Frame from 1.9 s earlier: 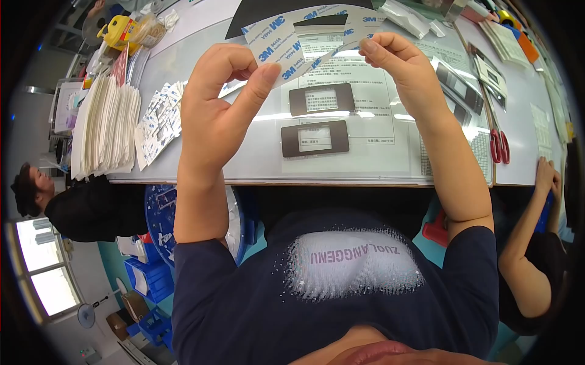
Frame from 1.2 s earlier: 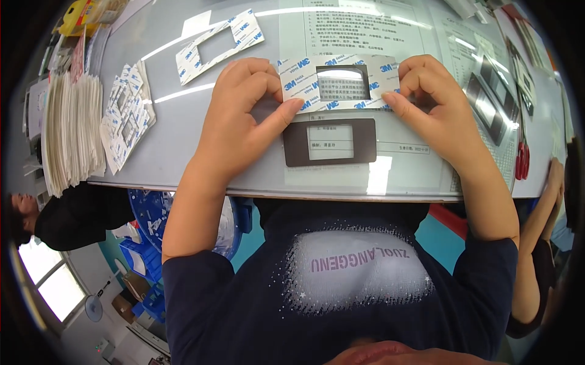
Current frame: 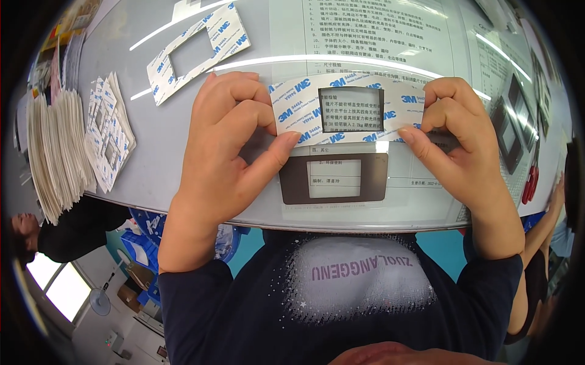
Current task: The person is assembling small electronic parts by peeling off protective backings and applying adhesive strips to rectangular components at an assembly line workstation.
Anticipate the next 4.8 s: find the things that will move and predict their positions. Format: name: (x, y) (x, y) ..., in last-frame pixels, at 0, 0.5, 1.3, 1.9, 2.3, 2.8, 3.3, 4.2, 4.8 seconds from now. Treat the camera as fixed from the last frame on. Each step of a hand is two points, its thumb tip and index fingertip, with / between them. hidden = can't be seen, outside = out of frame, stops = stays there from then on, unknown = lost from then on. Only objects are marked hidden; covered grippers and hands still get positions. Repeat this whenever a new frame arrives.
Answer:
3M adhesive sheet with window: hidden hidden hidden hidden hidden (432, 101) hidden (469, 182) (338, 167)
thin stack of 3M adhesive sheets: (196, 53) (196, 53) (196, 53) outside (439, 99) (393, 77) (171, 31) (159, 93) (159, 93)
left hand: (285, 138)/(268, 132) (282, 139)/(262, 135) (221, 86)/(201, 41) outside (433, 171)/(449, 36) (380, 124)/outside (118, 51)/(127, 9) (334, 241)/(288, 229) (282, 182)/(258, 179)
right hand: (410, 134)/(431, 132) (417, 134)/(436, 133) (424, 109)/(417, 58) (409, 159)/(420, 148) (386, 198)/(445, 189) (476, 150)/(484, 131) unknown

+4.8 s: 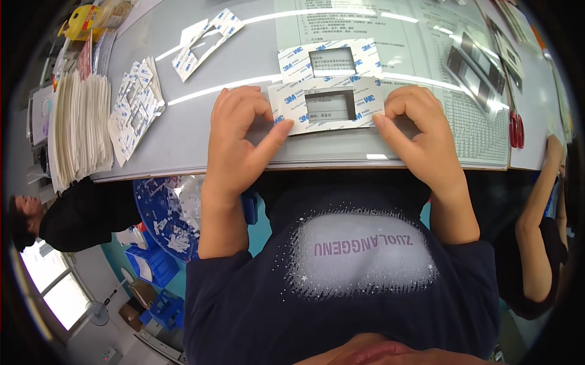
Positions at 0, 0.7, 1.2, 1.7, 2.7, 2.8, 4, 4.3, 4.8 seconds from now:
left hand: (284, 122)/(265, 118) (285, 138)/(270, 132) (283, 136)/(269, 131) (283, 136)/(269, 131) (289, 130)/(293, 103) (287, 132)/(284, 98) (278, 128)/(269, 90) (167, 82)/(152, 68) (302, 47)/(303, 17)
right hand: (383, 119)/(394, 117) (379, 132)/(390, 127) (376, 130)/(387, 126) unknown

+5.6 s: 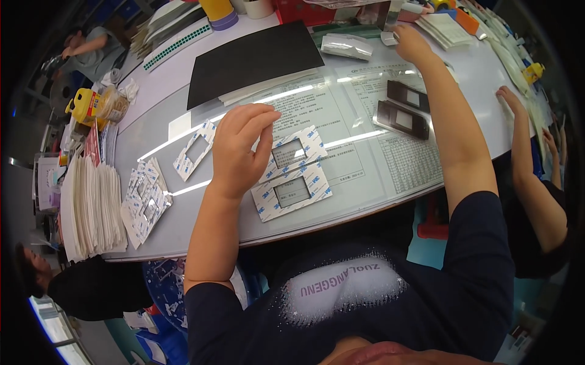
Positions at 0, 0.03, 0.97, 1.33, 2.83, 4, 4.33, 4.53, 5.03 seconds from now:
white film backing paper: (388, 38) (390, 38) (284, 133) (284, 131) (236, 149) (274, 196) (257, 199) (213, 246) hidden
left hand: (269, 125)/(276, 114) (270, 124)/(277, 115) (285, 138)/(289, 123) (282, 134)/(291, 121) (221, 136)/(220, 134) (263, 185)/(280, 162) (256, 185)/(274, 160) (208, 229)/(215, 202) (167, 264)/(158, 253)
right hand: (402, 40)/(400, 33) (400, 44)/(397, 37) (303, 123)/(292, 108) (308, 115)/(289, 105) (309, 138)/(308, 134) (309, 139)/(306, 137) (314, 133)/(303, 129) (352, 67)/(342, 55) (364, 54)/(367, 54)

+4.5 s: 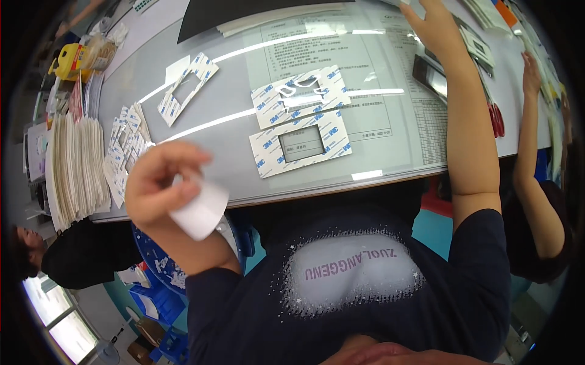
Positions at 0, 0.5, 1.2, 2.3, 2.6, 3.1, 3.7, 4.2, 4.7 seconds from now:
white film backing paper: hidden outside (302, 79) (311, 87) (319, 76) (294, 91) hidden hidden hidden
left hand: (193, 189)/(202, 154) (150, 227)/(141, 214) (294, 80)/(309, 77) (305, 83)/(317, 75) (300, 61)/(324, 77) (278, 79)/(270, 112) (152, 233)/(148, 229) (256, 181)/(270, 167) (273, 179)/(290, 161)
right hand: (396, 6)/outside (399, 3)/(401, 4) (320, 60)/(302, 39) (331, 68)/(312, 57) (334, 65)/(317, 57) (334, 76)/(301, 72) (333, 130)/(331, 125) (327, 126)/(327, 122) (328, 132)/(323, 119)

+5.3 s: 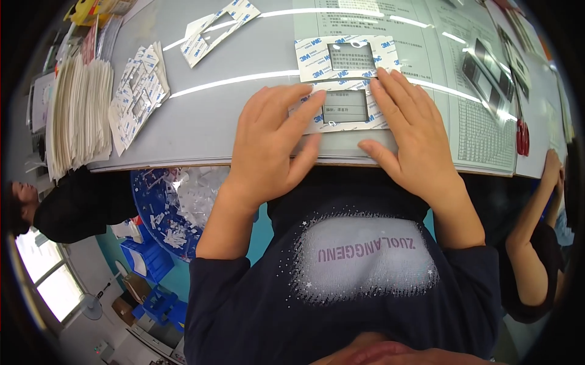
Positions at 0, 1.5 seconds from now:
3M adhesive sheet with window: (344, 106) (129, 108)
left hand: (308, 137)/(322, 98) (122, 113)/(101, 116)
right hand: (367, 138)/(375, 87) outside

